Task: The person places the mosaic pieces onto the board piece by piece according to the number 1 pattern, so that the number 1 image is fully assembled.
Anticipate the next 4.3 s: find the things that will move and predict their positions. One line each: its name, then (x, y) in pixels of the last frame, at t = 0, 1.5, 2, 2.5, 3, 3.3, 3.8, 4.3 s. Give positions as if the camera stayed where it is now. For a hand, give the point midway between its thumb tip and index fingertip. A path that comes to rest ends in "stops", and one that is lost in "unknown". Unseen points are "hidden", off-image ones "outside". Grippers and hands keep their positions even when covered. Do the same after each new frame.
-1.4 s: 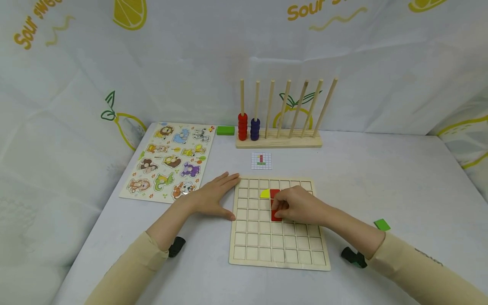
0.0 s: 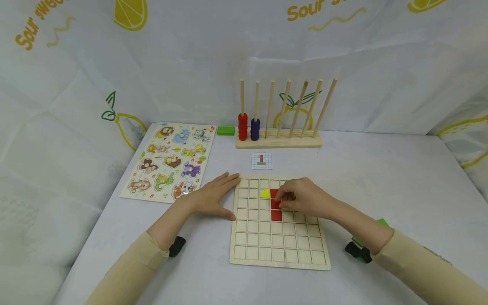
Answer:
right hand: (285, 207) (342, 202) (355, 217) (357, 226) stops

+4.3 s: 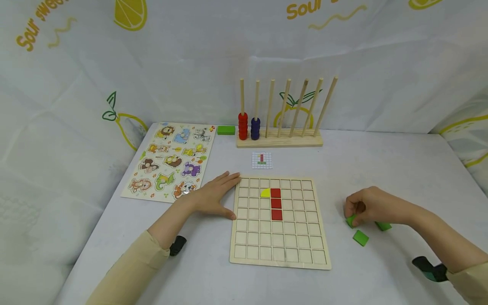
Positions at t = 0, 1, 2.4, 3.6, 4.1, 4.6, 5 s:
green square mosaic tile: (351, 220) (317, 207) (265, 211) (263, 225) stops
right hand: (358, 224) (325, 209) (269, 214) (268, 226) stops

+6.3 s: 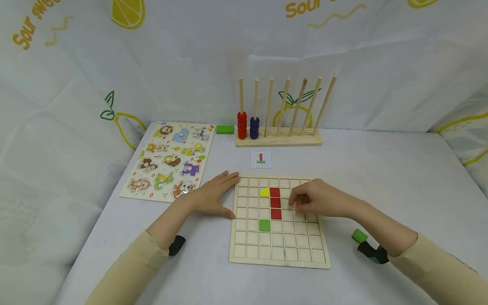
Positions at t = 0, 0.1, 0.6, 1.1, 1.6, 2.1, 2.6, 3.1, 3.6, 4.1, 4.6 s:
green square mosaic tile: (382, 223) (382, 223) (382, 223) (382, 223) (382, 223) (382, 224) (380, 222) (380, 219) (376, 215) (362, 204) (344, 201)
right hand: (301, 210) (307, 210) (341, 206) (367, 217) (380, 229) (385, 225) (384, 228) (384, 226) (380, 221) (370, 208) (353, 204)

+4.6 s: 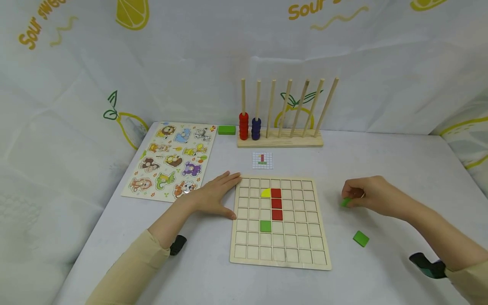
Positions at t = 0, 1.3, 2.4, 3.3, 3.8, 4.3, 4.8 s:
green square mosaic tile: (345, 202) (299, 204) (277, 217) (277, 227) stops
right hand: (354, 206) (306, 205) (285, 217) (284, 226) stops

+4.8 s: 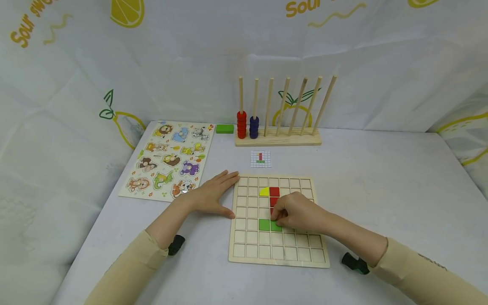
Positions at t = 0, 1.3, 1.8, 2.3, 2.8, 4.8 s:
right hand: (282, 225) (293, 217) (314, 211) (336, 216) (364, 233) (363, 237)

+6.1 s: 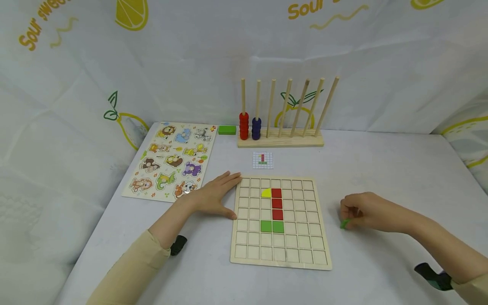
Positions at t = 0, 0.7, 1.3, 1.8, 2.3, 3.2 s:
green square mosaic tile: (345, 224) (315, 215) (299, 212) (290, 219) (290, 224) (289, 227)
right hand: (354, 227) (321, 218) (305, 216) (295, 220) (294, 224) (295, 227)

